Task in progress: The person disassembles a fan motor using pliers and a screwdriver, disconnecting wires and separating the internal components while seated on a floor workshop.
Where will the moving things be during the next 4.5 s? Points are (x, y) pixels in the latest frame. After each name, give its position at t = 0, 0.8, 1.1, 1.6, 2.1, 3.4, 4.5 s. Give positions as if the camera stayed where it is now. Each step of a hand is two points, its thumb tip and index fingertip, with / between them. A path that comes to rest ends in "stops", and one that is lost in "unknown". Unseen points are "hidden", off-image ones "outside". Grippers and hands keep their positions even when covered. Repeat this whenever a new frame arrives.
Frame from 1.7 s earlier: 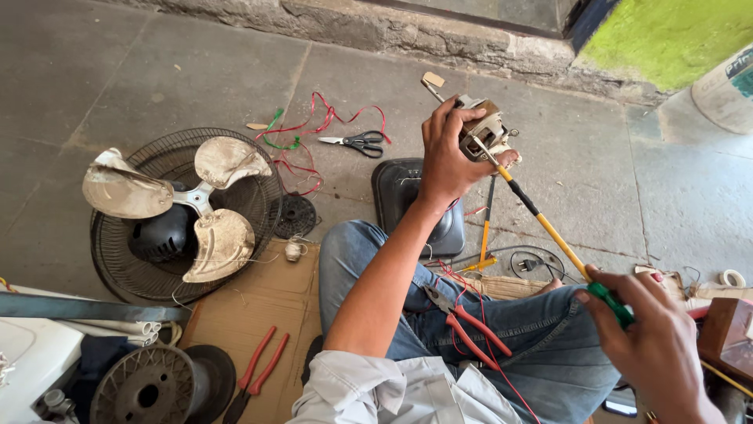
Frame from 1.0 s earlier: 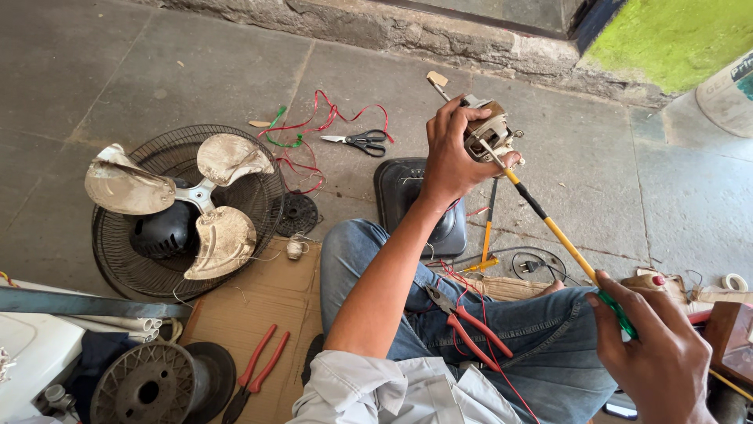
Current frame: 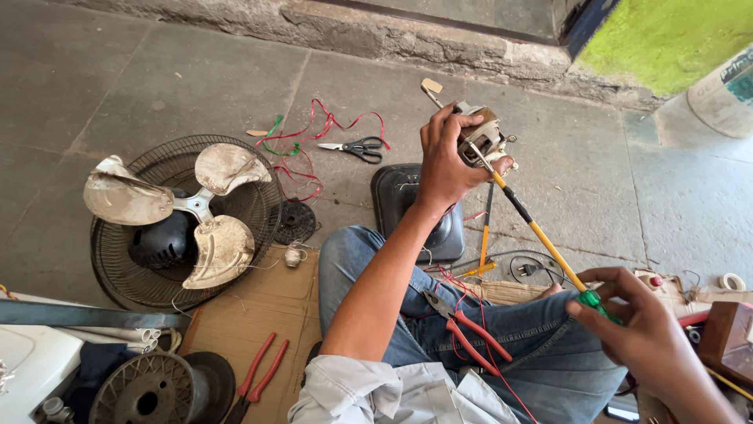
right hand: (584, 298)/(580, 280) (592, 292)/(583, 276) (584, 301)/(592, 275) (589, 302)/(589, 275) (582, 302)/(592, 272) (588, 290)/(593, 267) (596, 285)/(577, 285)

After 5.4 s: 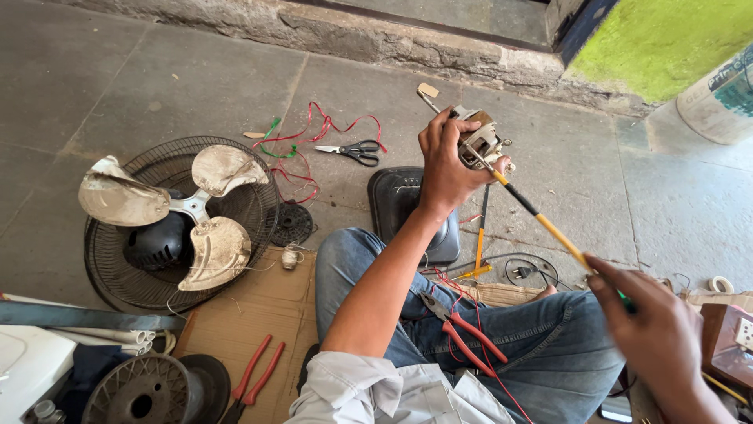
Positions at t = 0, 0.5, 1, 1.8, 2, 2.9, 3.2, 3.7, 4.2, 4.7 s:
metal fan motor: (476, 139) (474, 139) (475, 140) (475, 143) (473, 144) (473, 142) (473, 144) (467, 144) (447, 164) (385, 214)
long yellow screwdriver with green handle: (551, 228) (546, 230) (546, 231) (537, 241) (543, 239) (532, 237) (537, 236) (538, 237) (564, 284) (471, 322)
left hand: (509, 164)/(473, 124) (508, 165)/(470, 125) (505, 166)/(468, 126) (502, 166)/(467, 128) (499, 165)/(467, 129) (501, 166)/(467, 128) (500, 167)/(465, 128) (497, 168)/(459, 129) (462, 189)/(429, 123) (402, 246)/(359, 173)
right hand: (591, 284)/(599, 259) (581, 291)/(590, 265) (581, 293)/(591, 262) (577, 293)/(574, 269) (575, 299)/(578, 269) (574, 296)/(565, 267) (574, 300)/(574, 265) (583, 272)/(570, 281) (584, 356)/(588, 327) (503, 379)/(512, 350)

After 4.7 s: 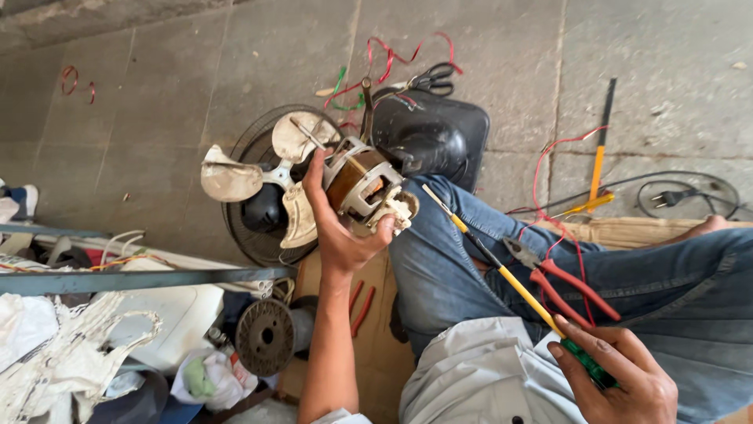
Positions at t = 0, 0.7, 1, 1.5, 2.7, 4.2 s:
long yellow screwdriver with green handle: (514, 284) (500, 284) (497, 283) (487, 279) (474, 281) (466, 276)
left hand: (394, 216)/(322, 151) (397, 229)/(322, 163) (396, 230)/(320, 163) (395, 232)/(321, 165) (391, 233)/(318, 168) (389, 236)/(318, 169)
right hand: (554, 350)/(566, 319) (546, 342)/(553, 319) (545, 345)/(553, 322) (533, 339)/(541, 317) (515, 346)/(518, 325) (518, 328)/(506, 312)

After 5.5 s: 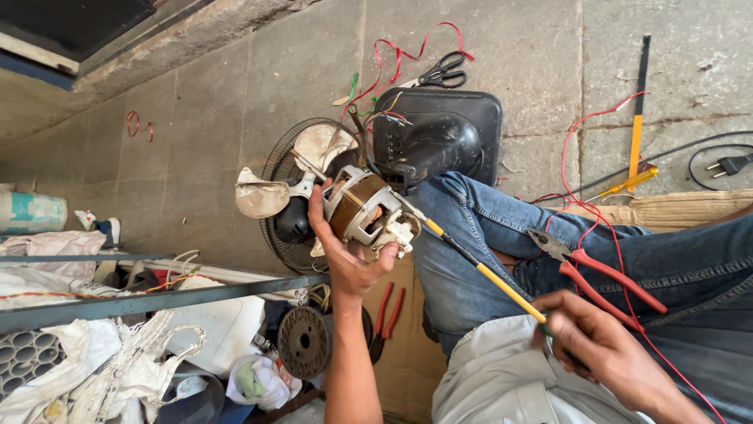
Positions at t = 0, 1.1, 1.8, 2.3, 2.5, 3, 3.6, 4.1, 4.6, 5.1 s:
long yellow screwdriver with green handle: (486, 271) (511, 243) (503, 253) (503, 256) (502, 257) (496, 260) (489, 264) (489, 262) (495, 253) (509, 247)
right hand: (549, 321)/(537, 314) (581, 299)/(567, 284) (566, 309)/(560, 292) (570, 308)/(555, 295) (561, 319)/(556, 292) (559, 303)/(543, 293) (546, 326)/(540, 300) (539, 321)/(542, 292) (545, 316)/(547, 289) (561, 303)/(562, 277)

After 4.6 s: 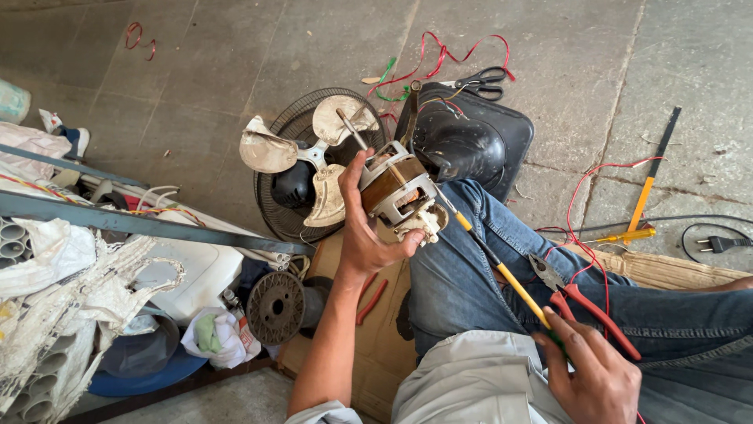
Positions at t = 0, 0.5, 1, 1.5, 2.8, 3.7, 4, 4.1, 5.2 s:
metal fan motor: (398, 188) (400, 188) (400, 188) (398, 195) (413, 212) (439, 182) (443, 215) (442, 252) (437, 263)
long yellow screwdriver with green handle: (505, 272) (518, 271) (520, 281) (515, 288) (497, 283) (596, 294) (578, 320) (567, 335) (567, 358)
black fan base stand: (467, 140) (467, 140) (467, 140) (467, 140) (467, 140) (538, 156) (544, 160) (542, 172) (539, 165)
left hand: (420, 233)/(359, 152) (424, 232)/(365, 154) (424, 233)/(367, 152) (418, 239)/(364, 158) (424, 216)/(408, 170) (406, 138)/(422, 127) (412, 186)/(426, 168) (409, 221)/(421, 202) (405, 240)/(419, 217)
right hand: (539, 343)/(546, 318) (554, 334)/(562, 310) (569, 346)/(547, 322) (576, 339)/(548, 320) (555, 320)/(527, 309) (626, 392)/(633, 347) (631, 408)/(646, 378) (624, 420)/(634, 397) outside/(624, 416)

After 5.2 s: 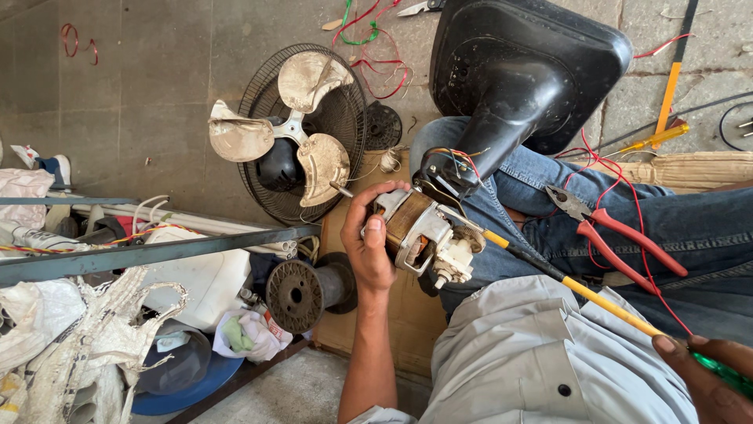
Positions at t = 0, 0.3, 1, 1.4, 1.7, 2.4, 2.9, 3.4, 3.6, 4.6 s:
metal fan motor: (420, 233) (422, 232) (430, 234) (421, 237) (404, 245) (378, 248) (381, 243) stops
long yellow screwdriver with green handle: (582, 291) (583, 292) (586, 300) (591, 283) (597, 271) (627, 227) (622, 225) (626, 224) (631, 224) (614, 222)
black fan base stand: (520, 80) (425, 86) stops
left hand: (377, 217)/(389, 186) (380, 216)/(392, 186) (389, 222)/(403, 194) (378, 221)/(392, 193) (369, 223)/(384, 197) (348, 230)/(353, 205) (348, 227)/(355, 203) (349, 229)/(357, 204) stops
right hand: (654, 364)/(651, 341) (656, 363)/(650, 335) (661, 364)/(649, 328) (686, 355)/(671, 322) (706, 324)/(674, 307) (720, 311)/(711, 267) (726, 297)/(709, 255) (723, 274)/(709, 233) (737, 272)/(713, 238) (742, 279)/(717, 257)

